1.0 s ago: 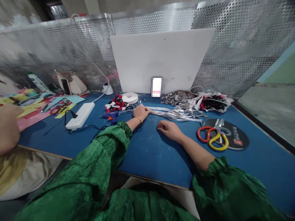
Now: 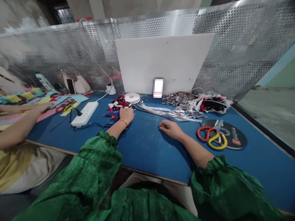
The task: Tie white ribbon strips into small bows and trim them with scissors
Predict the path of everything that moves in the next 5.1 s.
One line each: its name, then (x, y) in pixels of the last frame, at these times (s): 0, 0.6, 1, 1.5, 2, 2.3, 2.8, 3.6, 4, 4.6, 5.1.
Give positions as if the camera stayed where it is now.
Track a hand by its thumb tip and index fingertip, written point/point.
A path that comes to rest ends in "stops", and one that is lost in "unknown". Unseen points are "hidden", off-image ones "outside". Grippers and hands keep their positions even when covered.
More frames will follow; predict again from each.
white ribbon strip: hidden hidden hidden (158, 108) (161, 127) (157, 124) (162, 118) (161, 121) (161, 122) (155, 115) (153, 118)
left hand: (133, 113)/(133, 115) (149, 119)/(153, 114) (159, 126)/(156, 130) (158, 126)/(156, 128) (148, 110)/(155, 115) (158, 119)/(160, 121) (160, 126)/(160, 127) (161, 126)/(163, 128) (161, 128)/(162, 130) (155, 116)/(156, 111) (154, 115)/(154, 109)
right hand: (160, 128)/(160, 128) (167, 120)/(168, 124) (165, 114)/(164, 115) (166, 103)/(165, 104) (160, 127)/(155, 124) (164, 120)/(162, 120) (171, 115)/(169, 111) (166, 118)/(162, 117) (167, 118)/(164, 118) (159, 123)/(157, 120) (156, 126)/(153, 127)

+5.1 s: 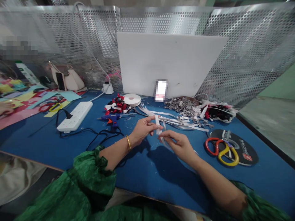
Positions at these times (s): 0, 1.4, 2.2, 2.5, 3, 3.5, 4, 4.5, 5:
white ribbon strip: (159, 127) (168, 139) (172, 139) (171, 139) (171, 139) (172, 139) (172, 139) (169, 137) (168, 136)
left hand: (162, 125)/(160, 116) (166, 140)/(169, 131) (167, 146)/(173, 136) (164, 148)/(173, 135) (170, 142)/(175, 137) (173, 145)/(175, 141) (170, 148)/(174, 135) (171, 146)/(175, 135) (170, 145)/(174, 134)
right hand: (164, 138)/(160, 138) (170, 134)/(167, 135) (168, 132)/(169, 134) (168, 132)/(170, 134) (168, 132)/(170, 133) (168, 132)/(169, 133) (171, 129)/(171, 131) (173, 125)/(174, 128) (172, 131)/(168, 129)

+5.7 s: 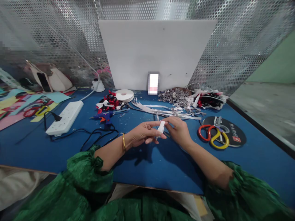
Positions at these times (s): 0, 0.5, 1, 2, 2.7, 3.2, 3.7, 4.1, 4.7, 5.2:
white ribbon strip: (161, 128) (156, 120) (155, 125) (158, 124) (158, 127) (156, 130) (163, 129) (162, 130) (158, 124) (158, 125)
left hand: (162, 135)/(167, 123) (157, 121)/(158, 111) (157, 120)/(156, 111) (161, 130)/(161, 118) (157, 133)/(162, 125) (159, 134)/(165, 126) (165, 137)/(168, 123) (165, 136)/(169, 124) (160, 128)/(161, 116) (160, 128)/(162, 119)
right hand: (164, 122)/(161, 124) (161, 125)/(161, 124) (159, 128)/(155, 130) (161, 124)/(161, 128) (160, 131)/(164, 136) (160, 127)/(161, 128) (158, 132)/(152, 124) (157, 129)/(152, 126) (164, 122)/(166, 126) (159, 125)/(160, 132)

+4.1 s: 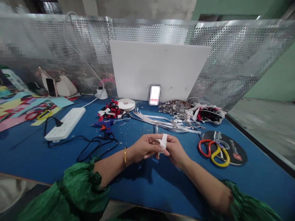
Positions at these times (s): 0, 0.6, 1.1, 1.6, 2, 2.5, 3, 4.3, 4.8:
white ribbon strip: (163, 142) (158, 136) (158, 137) (159, 139) (158, 137) (163, 136) (163, 139) (159, 134) (161, 139)
left hand: (165, 150)/(170, 137) (161, 141)/(162, 128) (160, 140)/(162, 131) (158, 141)/(162, 132) (156, 139)/(160, 129) (161, 144)/(166, 135) (164, 147)/(166, 134) (159, 136)/(160, 129) (162, 142)/(163, 133)
right hand: (157, 142)/(152, 138) (164, 134)/(166, 138) (159, 138)/(160, 144) (159, 137)/(158, 142) (159, 137)/(156, 137) (159, 138)/(159, 133) (160, 143)/(158, 140) (162, 136)/(165, 145) (163, 135)/(164, 141)

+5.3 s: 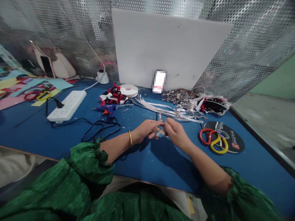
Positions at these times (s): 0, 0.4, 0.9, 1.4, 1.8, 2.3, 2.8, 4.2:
white ribbon strip: (161, 130) (159, 132) (164, 126) (162, 123) (164, 130) (167, 129) (163, 128) (163, 127)
left hand: (165, 122)/(166, 128) (158, 114)/(164, 128) (161, 116)/(167, 122) (156, 117)/(164, 120) (165, 123)/(163, 131) (166, 131)/(161, 135) (166, 124)/(161, 126) (166, 125)/(162, 127)
right hand: (165, 123)/(168, 130) (161, 137)/(156, 133) (167, 118)/(171, 122) (170, 117)/(172, 123) (165, 120)/(168, 127) (167, 119)/(172, 126) (164, 121)/(166, 127) (165, 120)/(168, 127)

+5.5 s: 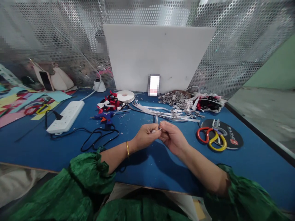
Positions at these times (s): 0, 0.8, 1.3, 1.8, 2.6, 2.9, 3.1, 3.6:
left hand: (161, 131)/(152, 135) (159, 125)/(151, 127) (160, 127)/(156, 127) (159, 127)/(157, 128) (159, 128)/(157, 129) (158, 128)/(158, 130) (158, 128)/(158, 130) (158, 124)/(156, 127)
right hand: (160, 123)/(164, 130) (162, 124)/(162, 128) (162, 126)/(161, 130) (160, 125)/(160, 128) stops

